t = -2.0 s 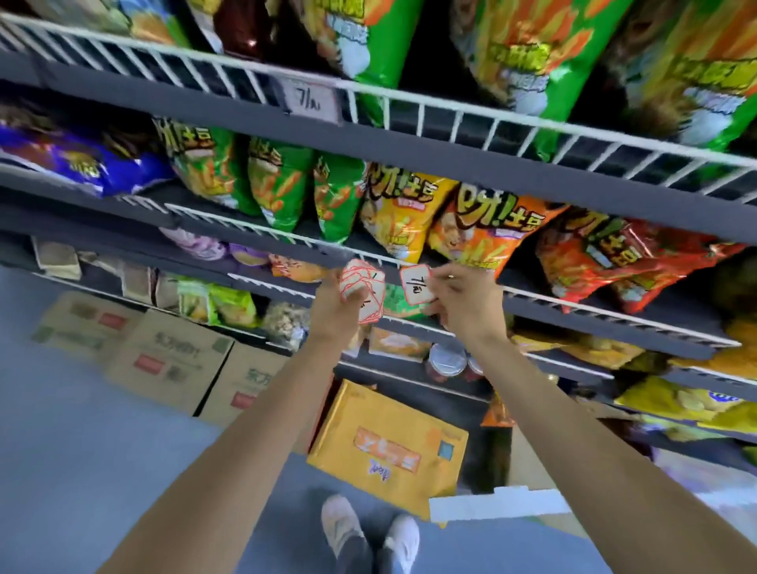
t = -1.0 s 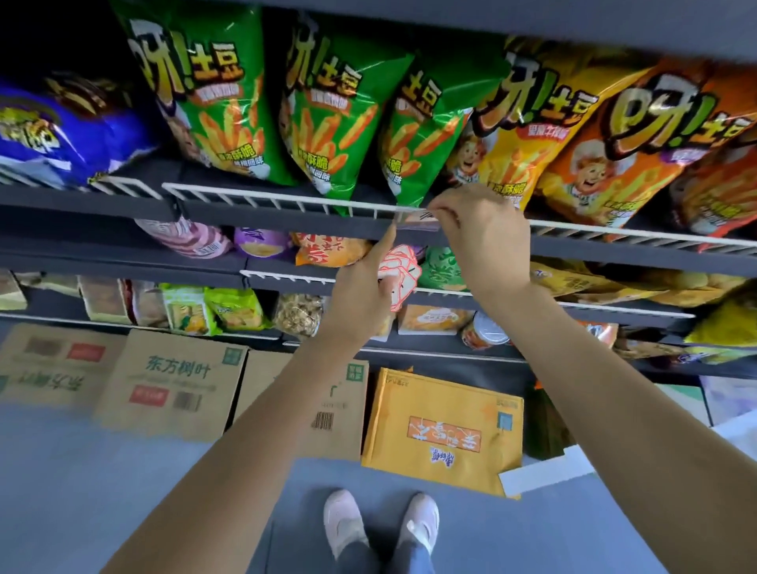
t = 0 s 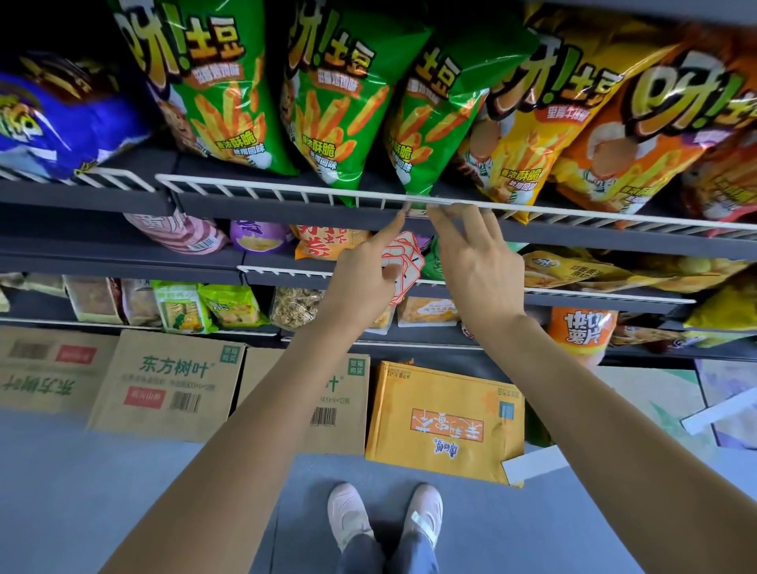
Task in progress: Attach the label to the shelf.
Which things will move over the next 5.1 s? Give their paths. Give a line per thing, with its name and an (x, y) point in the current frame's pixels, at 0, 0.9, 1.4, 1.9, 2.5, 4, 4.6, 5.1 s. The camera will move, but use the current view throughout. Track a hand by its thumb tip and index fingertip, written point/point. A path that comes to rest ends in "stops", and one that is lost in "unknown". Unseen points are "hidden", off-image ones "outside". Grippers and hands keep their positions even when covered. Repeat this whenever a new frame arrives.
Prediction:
stack of red-bordered price labels: (402, 264) (405, 255) (390, 243) (283, 249) outside outside outside outside
6 yuan price label: hidden hidden (397, 259) (311, 264) outside outside outside outside
left hand: (397, 260)/(402, 202) (401, 250)/(404, 193) (394, 239)/(401, 232) (282, 249)/(295, 241) outside outside outside outside
right hand: (463, 255)/(444, 210) (444, 246)/(438, 219) (432, 229)/(425, 215) (320, 256)/(320, 263) outside outside outside outside

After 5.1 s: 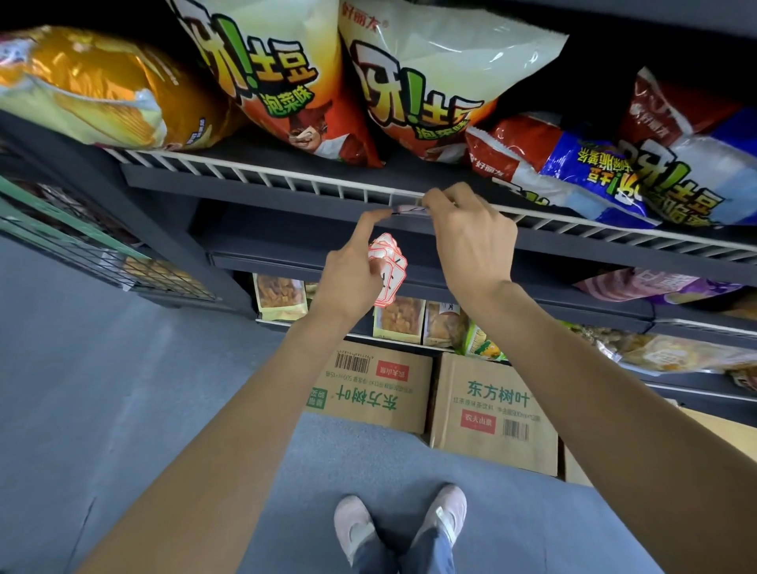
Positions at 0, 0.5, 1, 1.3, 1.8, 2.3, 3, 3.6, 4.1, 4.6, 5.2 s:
stack of red-bordered price labels: (386, 267) (386, 262) (381, 251) (403, 263) (484, 315) (742, 382) outside outside outside outside outside
7 yuan price label: (388, 279) (389, 273) (387, 264) (410, 278) (502, 332) outside outside outside outside outside outside
left hand: (369, 259)/(392, 207) (372, 251)/(392, 200) (375, 242)/(383, 242) (396, 258)/(408, 248) (485, 319)/(493, 307) (748, 382)/(750, 371) outside outside outside outside outside
right hand: (453, 237)/(438, 216) (439, 263)/(435, 220) (428, 243)/(430, 201) (420, 264)/(428, 272) (505, 332)/(516, 355) outside outside outside outside outside outside

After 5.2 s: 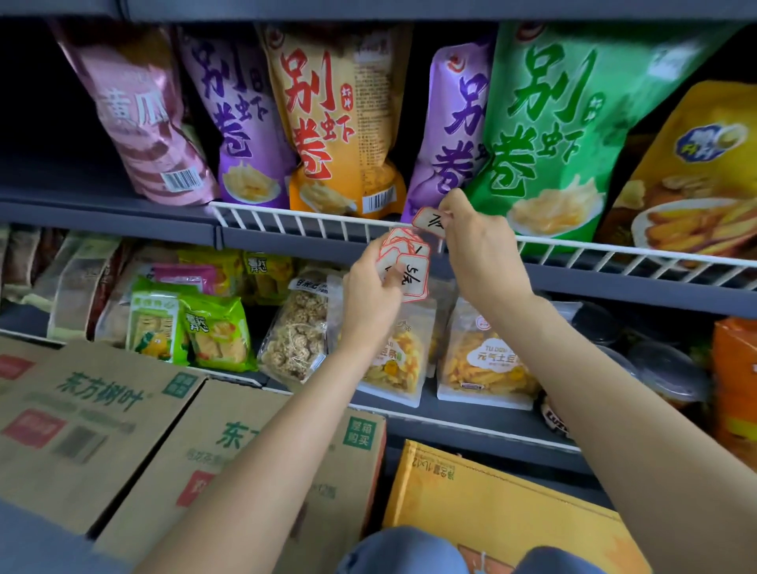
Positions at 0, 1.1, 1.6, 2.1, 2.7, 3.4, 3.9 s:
stack of red-bordered price labels: (403, 260) (384, 289) (383, 291) (386, 289) (389, 257) (464, 183) outside
7 yuan price label: (432, 221) (416, 239) (416, 241) (417, 240) stops
5 yuan price label: (410, 275) (382, 304) (381, 304) (383, 303) (400, 265) (488, 203) outside
left hand: (402, 257)/(394, 234) (374, 285)/(387, 239) (374, 284)/(388, 237) (380, 282)/(391, 222) (387, 253)/(393, 243) (458, 201)/(475, 161) outside
right hand: (471, 233)/(448, 215) (455, 263)/(435, 246) (455, 258)/(439, 246) (456, 260)/(435, 238) (429, 235)/(422, 230) (491, 187)/(499, 207) outside

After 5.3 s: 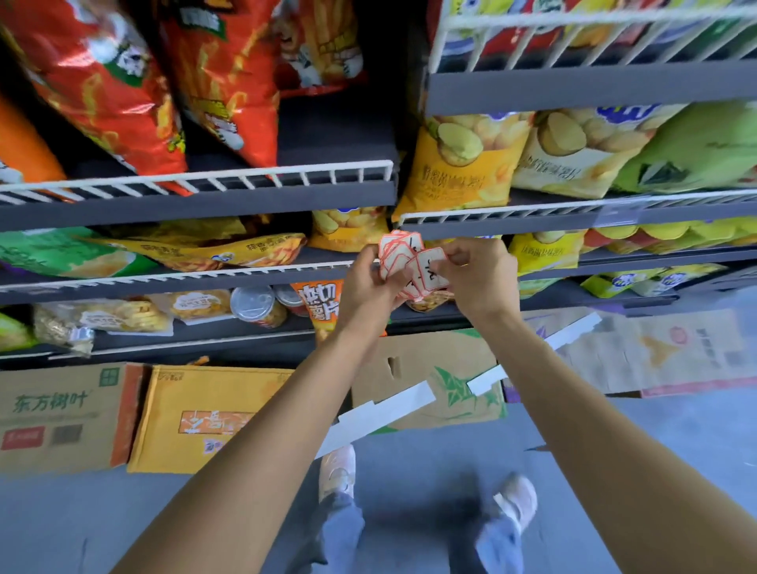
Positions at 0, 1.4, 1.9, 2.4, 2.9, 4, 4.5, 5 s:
stack of red-bordered price labels: (402, 260) (604, 242) (606, 236) (599, 258) (591, 262) (592, 256) (571, 241) (592, 244)
5 yuan price label: (434, 269) (643, 231) (653, 232) (660, 206) (625, 210) (623, 208) (632, 210) (632, 210)
20 yuan price label: hidden (612, 262) (615, 252) (601, 271) (591, 277) (594, 274) (582, 258) (610, 255)
left hand: (411, 268)/(407, 255) (603, 243)/(592, 208) (603, 240)/(591, 216) (586, 258)/(597, 217) (575, 261)/(597, 220) (583, 252)/(597, 213) (569, 241)/(555, 226) (591, 249)/(597, 242)
right hand: (438, 257)/(441, 260) (648, 222)/(631, 189) (662, 218)/(633, 183) (677, 203)/(665, 198) (661, 230)/(647, 224) (658, 245)/(641, 231) (656, 229)/(629, 209) (655, 236)/(631, 206)

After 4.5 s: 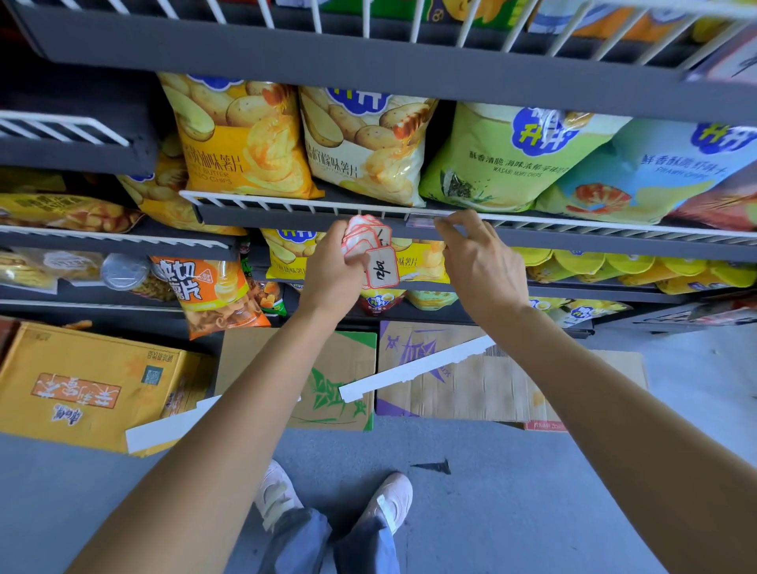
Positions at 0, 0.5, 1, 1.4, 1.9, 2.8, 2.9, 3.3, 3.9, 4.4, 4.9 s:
stack of red-bordered price labels: (370, 247) (371, 253) (365, 269) (226, 330) hidden hidden hidden hidden hidden hidden hidden
20 yuan price label: (381, 269) (391, 268) (394, 285) (270, 340) hidden hidden hidden hidden hidden hidden hidden
left hand: (363, 247)/(358, 229) (373, 259)/(375, 251) (372, 281)/(371, 264) (224, 320)/(232, 315) unknown
right hand: (463, 248)/(442, 222) (456, 255)/(441, 219) (398, 267)/(391, 290) (269, 339)/(272, 336) unknown

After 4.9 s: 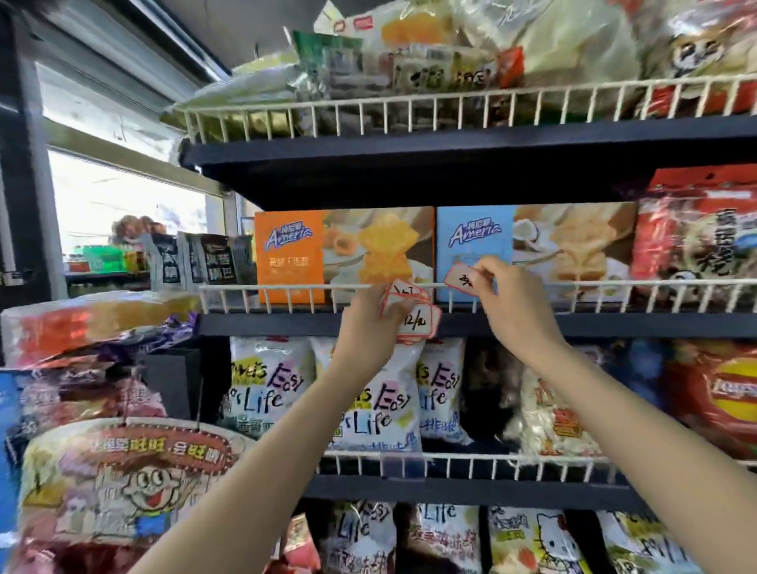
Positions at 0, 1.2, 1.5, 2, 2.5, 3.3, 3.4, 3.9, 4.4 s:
stack of red-bordered price labels: (409, 311) (521, 329) (520, 332) (522, 337) (520, 335) (561, 316) (590, 317) outside outside
20 yuan price label: (465, 279) (549, 275) (549, 294) (548, 303) stops
12 yuan price label: (416, 320) (525, 341) (523, 344) (525, 349) (526, 346) (569, 323) (606, 328) outside outside
left hand: (409, 291)/(403, 279) (532, 315)/(530, 288) (531, 317)/(529, 286) (533, 323)/(533, 291) (532, 321)/(527, 286) (568, 299)/(561, 295) (602, 303)/(592, 296) outside outside
right hand: (473, 269)/(475, 286) (560, 264)/(559, 267) (565, 279)/(544, 272) (574, 286)/(560, 287) (570, 291)/(550, 278) (590, 290)/(567, 281) (608, 303)/(599, 290) outside outside

